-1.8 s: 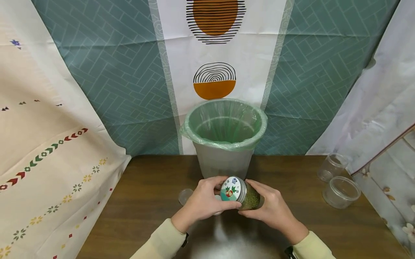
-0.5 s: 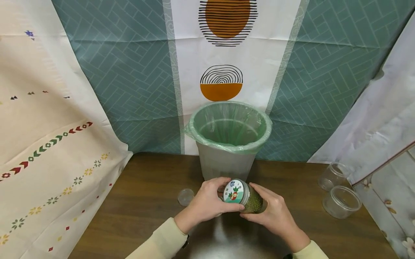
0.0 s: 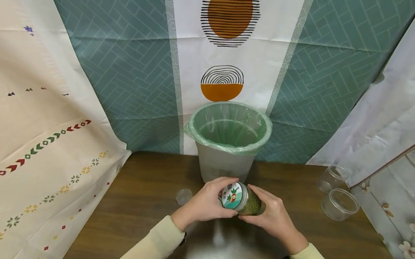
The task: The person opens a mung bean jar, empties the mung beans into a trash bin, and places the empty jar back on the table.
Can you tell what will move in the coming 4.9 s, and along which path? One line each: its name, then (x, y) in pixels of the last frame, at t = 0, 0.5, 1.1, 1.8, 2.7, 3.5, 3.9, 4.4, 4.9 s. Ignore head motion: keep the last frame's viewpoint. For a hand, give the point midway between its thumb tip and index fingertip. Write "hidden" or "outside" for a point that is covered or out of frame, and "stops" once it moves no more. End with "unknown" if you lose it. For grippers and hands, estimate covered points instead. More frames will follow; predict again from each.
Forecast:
clear plastic mung bean jar: (248, 201) (249, 200) (249, 200) (249, 201) (247, 202) (267, 181) (277, 177) (274, 178) (272, 179)
jar lid with cartoon label and white lining: (233, 196) (235, 196) (235, 196) (237, 194) (232, 195) (229, 199) (238, 203) (241, 204) (241, 207)
left hand: (236, 196) (234, 196) (233, 196) (235, 198) (235, 197) (231, 201) (239, 204) (243, 204) (238, 212)
right hand: (243, 202) (244, 202) (244, 202) (243, 203) (242, 205) (268, 185) (276, 180) (273, 181) (272, 181)

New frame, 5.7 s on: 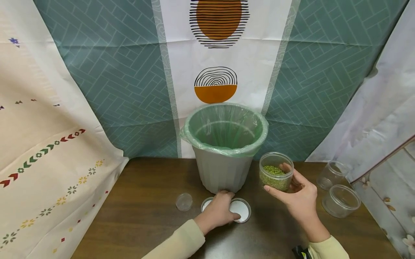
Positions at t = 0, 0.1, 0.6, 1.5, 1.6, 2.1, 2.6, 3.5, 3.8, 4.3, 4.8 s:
clear plastic mung bean jar: (276, 172) (278, 170) (284, 162) (300, 135) (301, 132) (289, 116) (276, 111) (264, 108) (264, 109) (261, 110) (260, 110)
left hand: (235, 207) (229, 201) (178, 161) (182, 125) stops
right hand: (274, 176) (276, 175) (283, 167) (294, 143) (295, 139) (286, 120) (276, 113) (267, 109) stops

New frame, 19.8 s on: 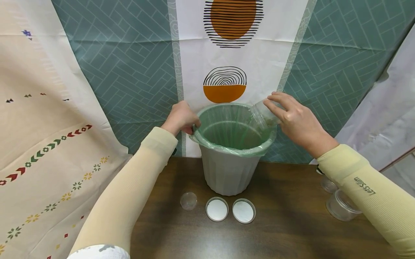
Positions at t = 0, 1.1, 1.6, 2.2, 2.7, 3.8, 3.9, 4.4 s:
clear plastic mung bean jar: (265, 114) (265, 114) (265, 114) (266, 113) (265, 113) (289, 105) (291, 107) (270, 117)
right hand: (272, 108) (271, 109) (270, 109) (271, 107) (272, 107) (287, 109) (288, 110) (277, 112)

